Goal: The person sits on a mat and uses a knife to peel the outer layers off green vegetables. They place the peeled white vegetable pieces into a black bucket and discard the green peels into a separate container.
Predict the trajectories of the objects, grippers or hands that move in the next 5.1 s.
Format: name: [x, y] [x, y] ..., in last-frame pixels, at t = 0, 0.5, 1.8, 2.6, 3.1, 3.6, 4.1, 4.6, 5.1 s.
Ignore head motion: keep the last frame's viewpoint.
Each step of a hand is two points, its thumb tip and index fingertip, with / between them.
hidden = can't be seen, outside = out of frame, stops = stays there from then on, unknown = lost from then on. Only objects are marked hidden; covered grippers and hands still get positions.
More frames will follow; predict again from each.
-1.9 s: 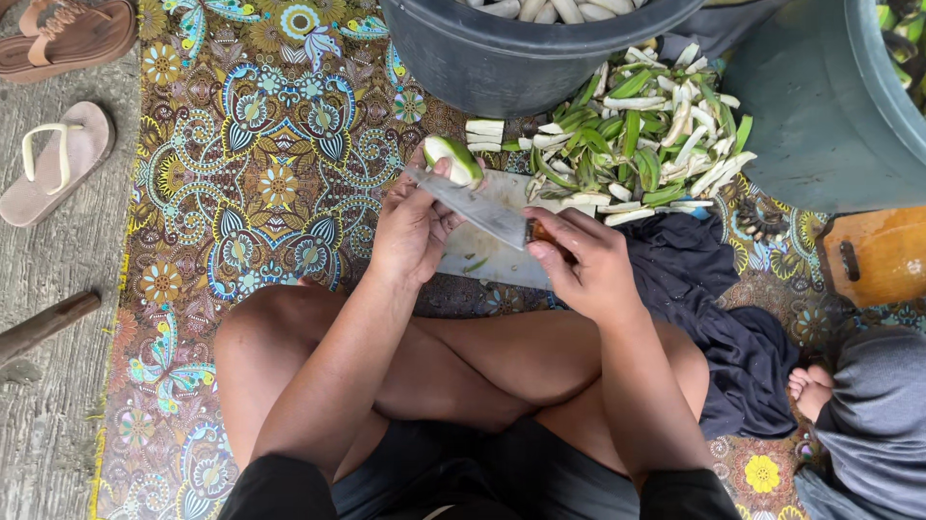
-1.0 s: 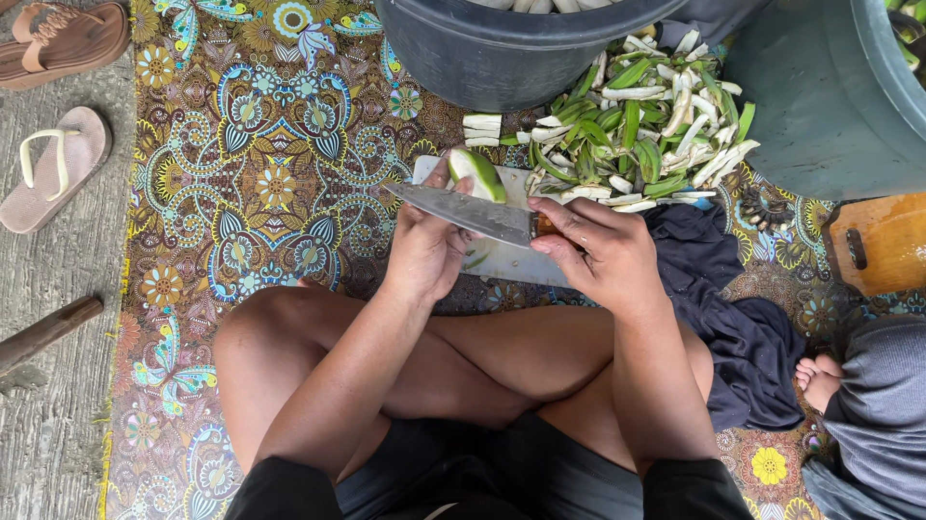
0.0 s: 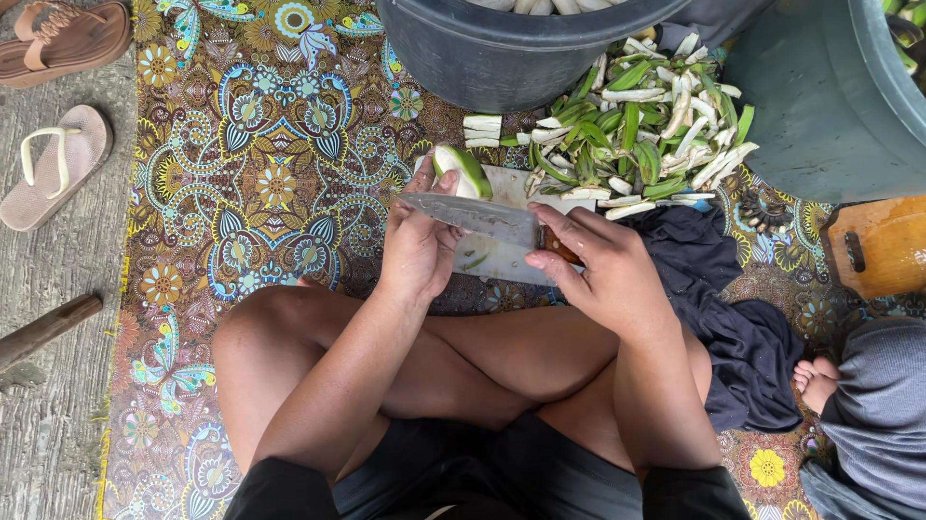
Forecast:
kitchen knife with wooden handle: [499, 222] [503, 224] [535, 195] stops
small green banana with white flesh: [462, 173] [463, 176] [439, 163] [491, 196] [493, 199] [496, 211] [495, 206] [503, 231] [508, 223]
left hand: [449, 178]/[448, 154] [452, 185]/[444, 158] [440, 171]/[408, 130] [494, 196]/[474, 171] [492, 190]/[475, 171] [501, 200]/[482, 179] [490, 196]/[484, 177] [507, 257]/[496, 199] [507, 254]/[501, 194]
right hand: [536, 251]/[534, 211] [529, 246]/[534, 219] [538, 208]/[551, 222] [513, 205]/[509, 182] [492, 219]/[499, 170] [515, 211]/[509, 178] [513, 200]/[523, 190] [516, 220]/[528, 232] [525, 201]/[535, 229]

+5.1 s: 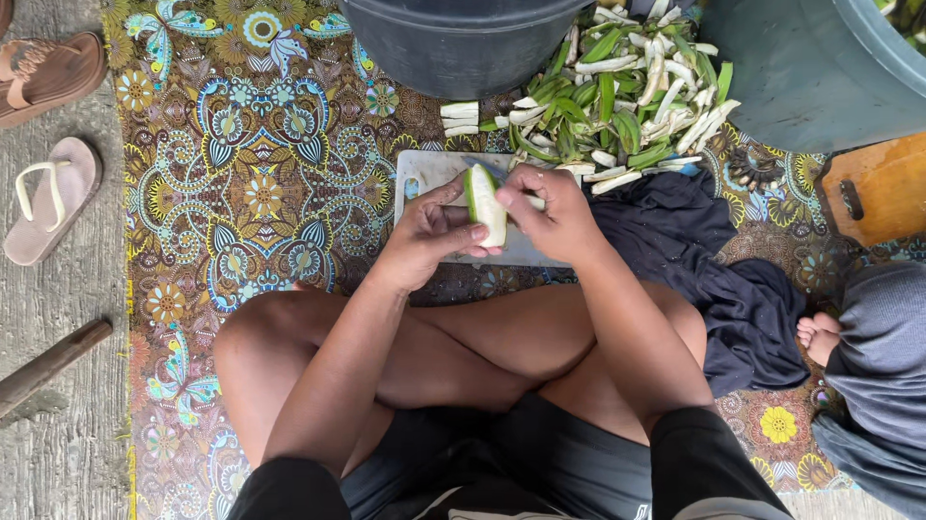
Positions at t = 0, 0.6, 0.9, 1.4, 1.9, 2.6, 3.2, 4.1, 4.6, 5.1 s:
left hand: [487, 237]/[478, 179] [473, 241]/[465, 176] [485, 225]/[463, 177] [490, 226]/[468, 175] [490, 233]/[481, 180] [488, 203]/[478, 175] [476, 208]/[463, 181] [464, 190]/[459, 158] [465, 188]/[459, 153] [481, 204]/[479, 187]
right hand: [497, 183]/[511, 209] [492, 203]/[495, 199] [489, 199]/[492, 194] [500, 184]/[502, 200] [498, 181]/[508, 204] [492, 188]/[501, 208] [483, 193]/[487, 189] [488, 198]/[494, 215] [483, 197]/[498, 200] [494, 187]/[495, 198]

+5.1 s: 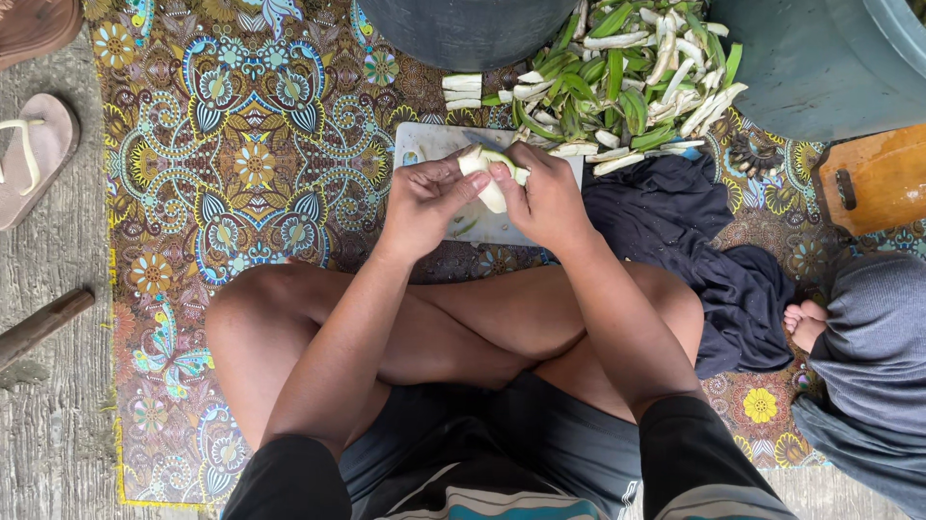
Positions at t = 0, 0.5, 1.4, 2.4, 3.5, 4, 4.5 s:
small green banana with white flesh: [485, 179] [451, 149] [461, 156] [484, 176] [486, 174] [476, 173] [448, 147]
left hand: [488, 179]/[486, 162] [434, 143]/[450, 137] [460, 156]/[455, 138] [494, 193]/[482, 154] [493, 183]/[481, 154] [477, 190]/[462, 156] [458, 167]/[443, 140]
right hand: [503, 161]/[502, 174] [547, 136]/[559, 130] [491, 168]/[478, 154] [502, 155]/[490, 151] [511, 129]/[497, 151] [510, 141]/[496, 160] [475, 160]/[468, 133]

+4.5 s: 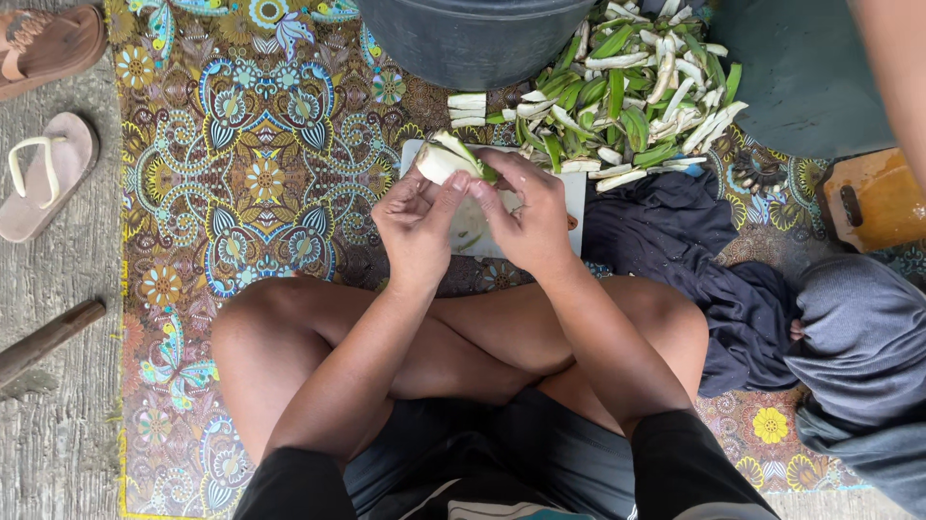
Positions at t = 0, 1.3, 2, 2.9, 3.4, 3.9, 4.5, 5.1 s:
small green banana with white flesh: [451, 163] [464, 188] [448, 167] [482, 187] [453, 165] [431, 162] [437, 160] [421, 148]
left hand: [461, 182]/[446, 157] [464, 177]/[470, 167] [433, 169]/[454, 138] [497, 202]/[485, 168] [449, 169]/[427, 132] [424, 159]/[399, 137] [425, 155]/[421, 145] [396, 131]/[412, 132]
right hand: [477, 177]/[471, 151] [441, 242]/[475, 208] [493, 189]/[501, 160] [499, 172]/[486, 167] [567, 133]/[529, 124] [546, 119]/[555, 140] [598, 123]/[602, 134] [542, 204]/[551, 192]

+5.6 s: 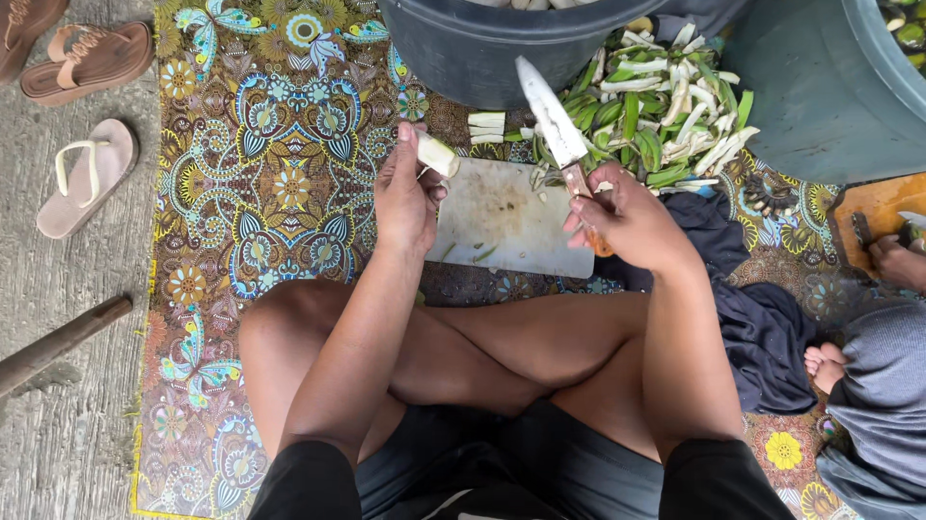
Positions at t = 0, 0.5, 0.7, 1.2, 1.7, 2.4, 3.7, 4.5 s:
kitchen knife with wooden handle: [566, 153] [482, 147] [493, 131] [514, 174] [500, 169] [495, 170] [546, 133] [525, 190]
small green banana with white flesh: [435, 153] [447, 163] [485, 188] [462, 151] [465, 157] [465, 161] [450, 161] [477, 191]
left hand: [406, 128]/[426, 129] [420, 134]/[448, 144] [465, 160]/[485, 169] [442, 164]/[458, 162] [448, 169]/[467, 157] [444, 176]/[462, 165] [425, 155]/[448, 136] [495, 196]/[467, 171]
right hand: [573, 206]/[579, 195] [518, 226]/[525, 200] [498, 202]/[501, 183] [540, 224]/[535, 191] [537, 228]/[536, 197] [546, 228]/[541, 196] [591, 189]/[597, 171] [523, 183]/[526, 169]

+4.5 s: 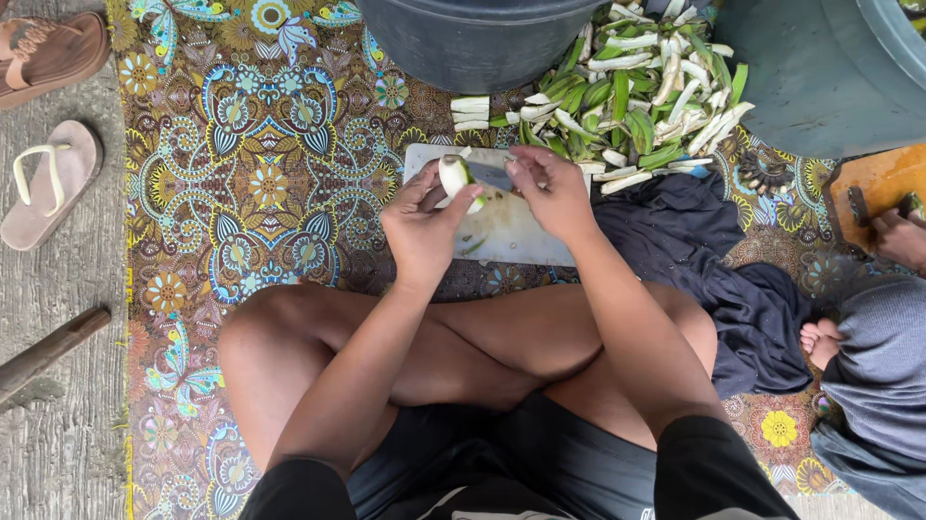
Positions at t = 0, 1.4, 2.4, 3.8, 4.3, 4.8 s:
small green banana with white flesh: [460, 182] [488, 195] [477, 181] [440, 170] [469, 154] hidden
left hand: [480, 187]/[448, 160] [496, 204]/[482, 174] [478, 189]/[462, 160] [427, 166]/[408, 151] [458, 166]/[430, 137] outside
right hand: [509, 169]/[512, 154] [504, 170]/[496, 179] [497, 173]/[483, 171] [592, 116]/[599, 94] [475, 168]/[460, 137] [501, 1]/[517, 3]

